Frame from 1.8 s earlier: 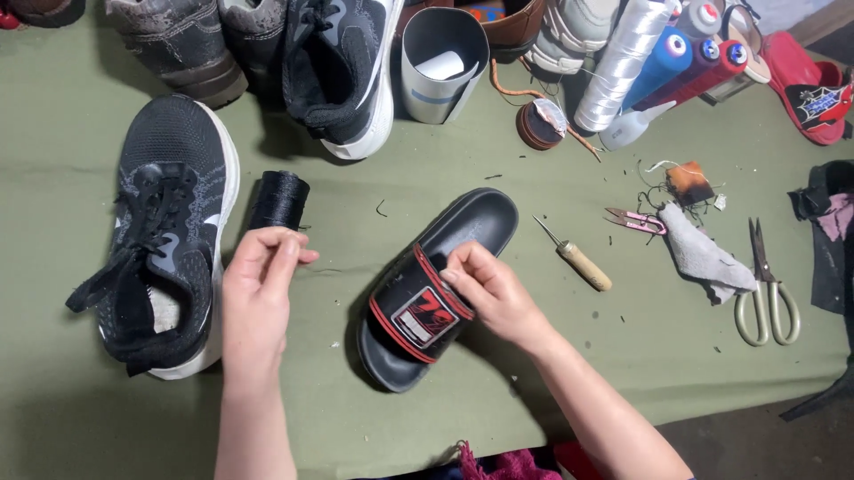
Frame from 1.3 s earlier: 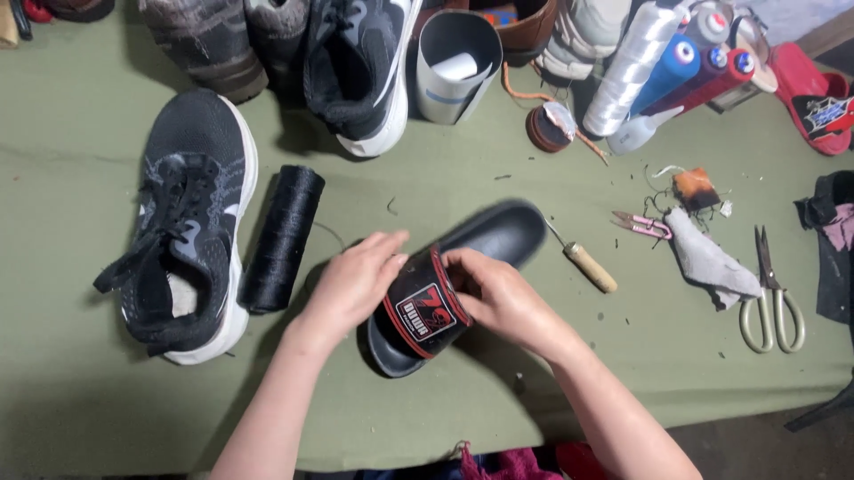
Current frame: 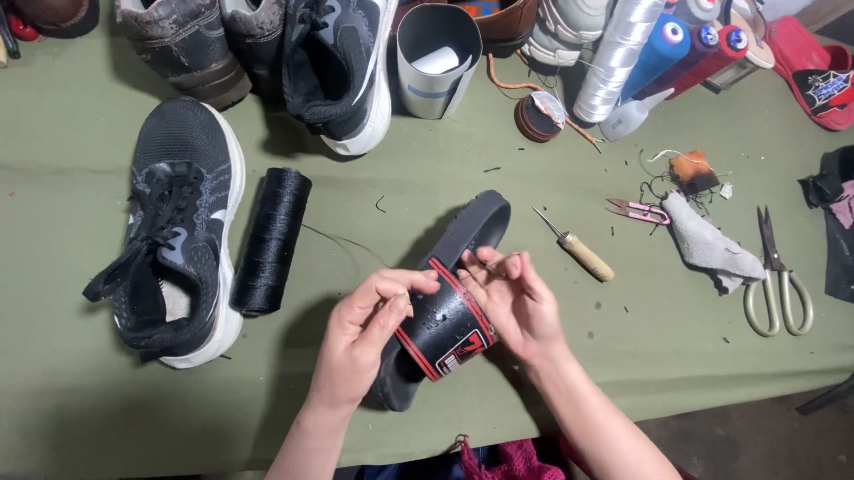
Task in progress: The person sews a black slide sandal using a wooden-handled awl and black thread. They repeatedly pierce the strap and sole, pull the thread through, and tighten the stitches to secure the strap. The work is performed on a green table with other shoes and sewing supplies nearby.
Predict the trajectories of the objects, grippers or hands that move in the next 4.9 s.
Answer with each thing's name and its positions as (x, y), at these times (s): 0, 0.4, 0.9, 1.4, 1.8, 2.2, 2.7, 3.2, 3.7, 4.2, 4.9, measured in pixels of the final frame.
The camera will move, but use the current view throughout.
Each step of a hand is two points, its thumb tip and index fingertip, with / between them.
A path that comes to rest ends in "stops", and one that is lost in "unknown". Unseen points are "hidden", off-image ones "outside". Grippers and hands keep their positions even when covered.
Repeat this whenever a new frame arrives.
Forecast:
black slide sandal with red-trimmed strap: (438, 300) (449, 303) (443, 303) (446, 303) (448, 304) (475, 301) (482, 308) (481, 314) (474, 306) stops
wooden-handled awl: (579, 251) (579, 251) (579, 251) (579, 251) (579, 251) (579, 251) (579, 251) (645, 259) (743, 271) (513, 359) (488, 342)
strand of black thread: (350, 244) (354, 259) (350, 260) (343, 258) (342, 259) (338, 256) stops
left hand: (402, 297)/(409, 318) (409, 304)/(412, 327) (402, 310)/(408, 327) (328, 303)/(341, 293) (392, 354)/(409, 307) (391, 303)/(401, 284) (394, 300)/(404, 285) (387, 298)/(401, 287) (394, 301)/(402, 285) (392, 302)/(391, 294) (389, 296)/(387, 294)
right hand: (521, 253)/(514, 279) (497, 265)/(508, 296) (495, 265)/(507, 296) (496, 263)/(502, 293) (493, 266)/(497, 297) (614, 296)/(589, 329) (713, 350)/(658, 344) (574, 271)/(590, 254) (746, 278)/(758, 292) (508, 386)/(518, 353) (488, 359)/(493, 336)

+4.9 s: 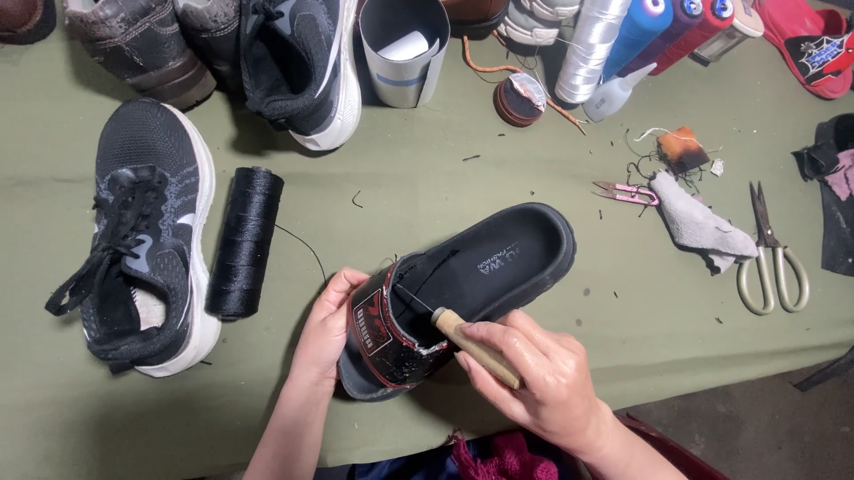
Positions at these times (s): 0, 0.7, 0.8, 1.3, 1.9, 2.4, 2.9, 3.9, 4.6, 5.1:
black slide sandal with red-trimmed strap: (454, 300) (448, 293) (434, 285) (461, 297) (464, 296) (463, 294) (471, 294) (453, 271) (457, 274) (488, 260)
wooden-handled awl: (464, 337) (455, 330) (459, 314) hidden hidden hidden hidden hidden hidden hidden
left hand: (372, 292)/(370, 289) (372, 291)/(370, 285) (370, 296)/(365, 285) (402, 328)/(410, 314) (409, 318)/(408, 314) (378, 313)/(409, 301) (397, 305)/(413, 306) (382, 287)/(403, 275) (401, 296)/(399, 270) (424, 277)/(437, 260)
right hand: (465, 354)/(469, 330) (459, 345)/(460, 324) (471, 333)/(467, 311) (488, 329)/(469, 324) (486, 326)/(471, 326) (473, 329)/(464, 338) (500, 327)/(485, 327) (486, 307)/(479, 282) (494, 313)/(462, 298) (513, 292)/(491, 277)

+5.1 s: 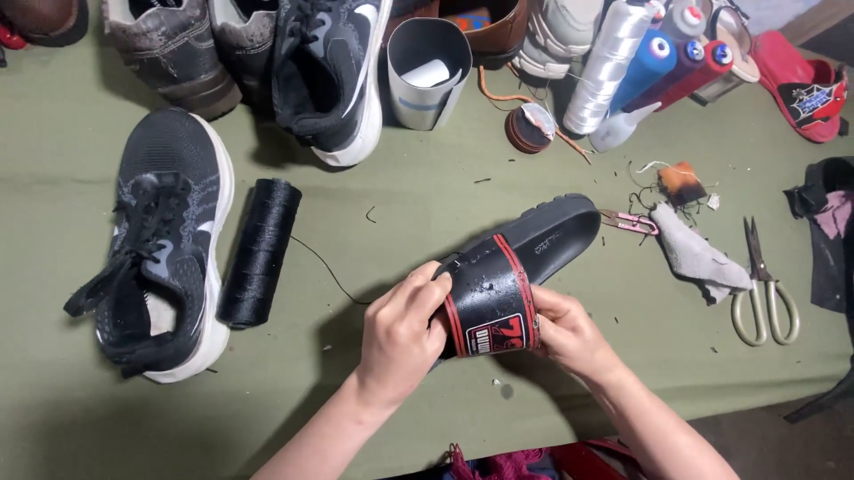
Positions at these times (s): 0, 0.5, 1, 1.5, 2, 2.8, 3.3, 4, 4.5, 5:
black slide sandal with red-trimmed strap: (496, 280) (499, 276) (490, 279) (496, 291) (498, 297) (496, 310) (492, 311) (477, 317) (476, 319) (473, 308)
strand of black thread: (335, 279) (335, 279) (335, 279) (335, 279) (335, 279) (333, 261) (344, 264) (336, 266) (336, 261) (336, 248)
left hand: (434, 293)/(449, 277) (438, 290)/(450, 276) (433, 294)/(449, 277) (437, 302)/(455, 285) (427, 318)/(455, 292) (457, 277)/(459, 285) (444, 296)/(443, 300) (427, 281)/(418, 294) (430, 275)/(423, 288) (427, 268)/(419, 281)
right hand: (519, 313)/(497, 297) (522, 306)/(509, 281) (511, 307)/(496, 286) (518, 296)/(502, 298) (521, 313)/(521, 329) (523, 350)/(500, 342) (510, 339)/(485, 326) (474, 352)/(461, 345) (479, 339)/(472, 331) (468, 338)/(478, 339)

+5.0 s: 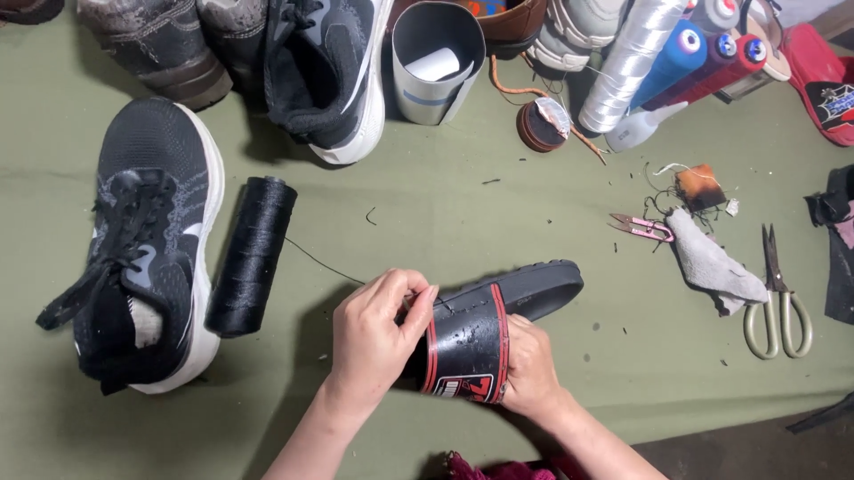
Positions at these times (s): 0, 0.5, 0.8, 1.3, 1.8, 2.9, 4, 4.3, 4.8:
black slide sandal with red-trimmed strap: (478, 327) (476, 324) (481, 330) (477, 324) (464, 307) (443, 279) (470, 289) (464, 292) (464, 297)
wooden-handled awl: hidden hidden hidden hidden hidden (479, 323) (673, 339) (645, 323) (481, 318)
left hand: (429, 284)/(421, 299) (427, 282)/(424, 280) (436, 290)/(429, 264) (423, 331)/(429, 316) (402, 283)/(415, 282) (380, 264)/(386, 256) (376, 264)/(370, 263) (373, 267)/(368, 262) (382, 269)/(375, 260)
right hand: (471, 356)/(481, 355) (473, 351)/(491, 360) (486, 353)/(495, 358) (489, 335)/(482, 343) (472, 324)/(473, 335) (473, 334)/(488, 351) (665, 341)/(669, 317) (639, 330)/(651, 307) (507, 329)/(498, 312)

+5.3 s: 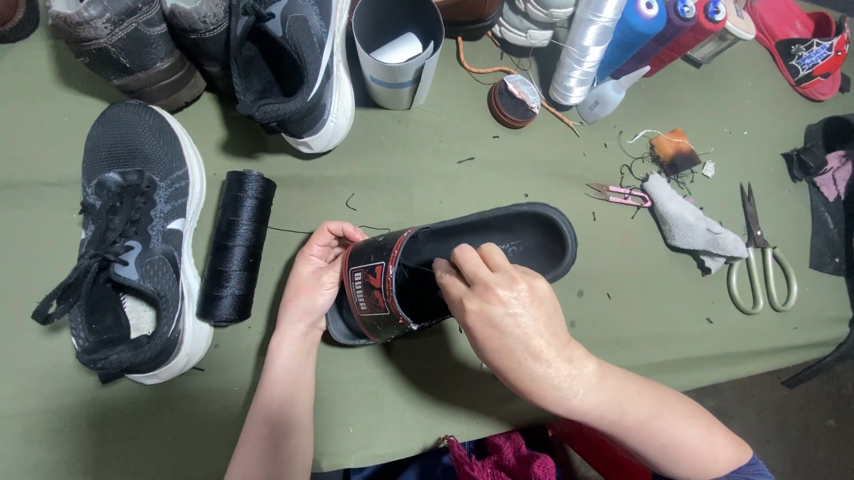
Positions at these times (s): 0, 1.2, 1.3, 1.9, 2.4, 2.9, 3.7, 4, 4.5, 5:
black slide sandal with red-trimmed strap: (447, 273) (445, 292) (445, 293) (444, 293) (416, 298) (424, 305) (416, 295) (411, 301) (408, 304) (405, 306)
wooden-handled awl: (435, 271) hidden hidden (444, 274) (444, 267) (444, 260) (468, 247) (469, 259) (464, 269) (463, 271)
left hand: (368, 248)/(358, 241) (372, 255)/(365, 252) (371, 256)/(365, 252) (371, 253)/(367, 251) (381, 252)/(384, 243) (391, 299)/(385, 268) (392, 244)/(390, 219) (386, 257)/(389, 224) (376, 259)/(382, 223) (366, 259)/(376, 214)
right hand: (484, 282)/(455, 278) (462, 289)/(455, 275) (474, 285)/(456, 276) (473, 283)/(443, 273) (461, 279)/(446, 270) (448, 272)/(439, 246) (473, 255)/(471, 240) (473, 269)/(471, 254) (469, 280)/(468, 267) (466, 283)/(462, 264)

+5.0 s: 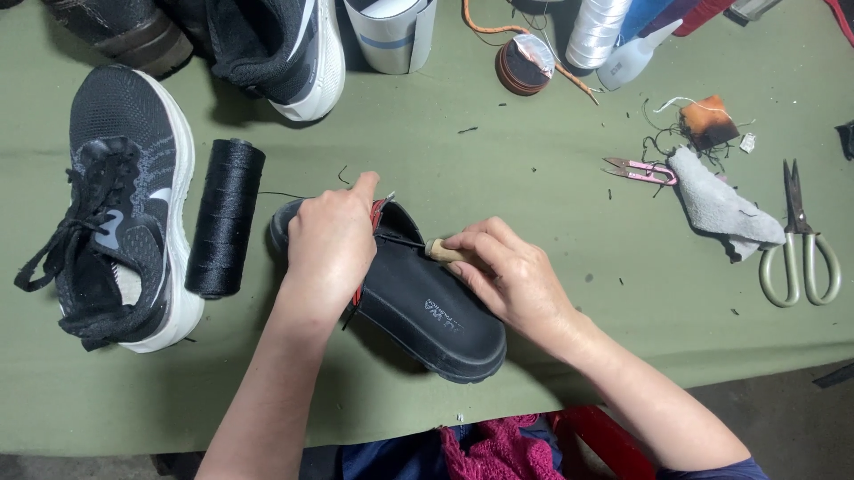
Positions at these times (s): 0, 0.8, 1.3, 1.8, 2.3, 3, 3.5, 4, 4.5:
black slide sandal with red-trimmed strap: (392, 287) (388, 293) (390, 295) (393, 293) (395, 302) (393, 313) (390, 338) (378, 333) (383, 331)
wooden-handled awl: (446, 252) (442, 252) (499, 264) (518, 239) stops
strand of black thread: (282, 195) (282, 195) (282, 195) (282, 195) (318, 210) (271, 212) (307, 266) (301, 262) (287, 270)
left hand: (353, 237)/(364, 190) (345, 241)/(352, 178) (355, 247)/(356, 184) (364, 262)/(345, 212) (319, 299)/(302, 245) (364, 243)/(354, 260) (278, 160)/(267, 197) (285, 173)/(270, 209) (296, 341)/(282, 300)
right hand: (450, 265)/(447, 244) (450, 264)/(444, 246) (516, 269)/(496, 251) (456, 281)/(462, 232) (427, 265)/(428, 264) (451, 298)/(447, 318) (426, 333)/(432, 351) (400, 354)/(408, 369) (418, 330)/(417, 344)

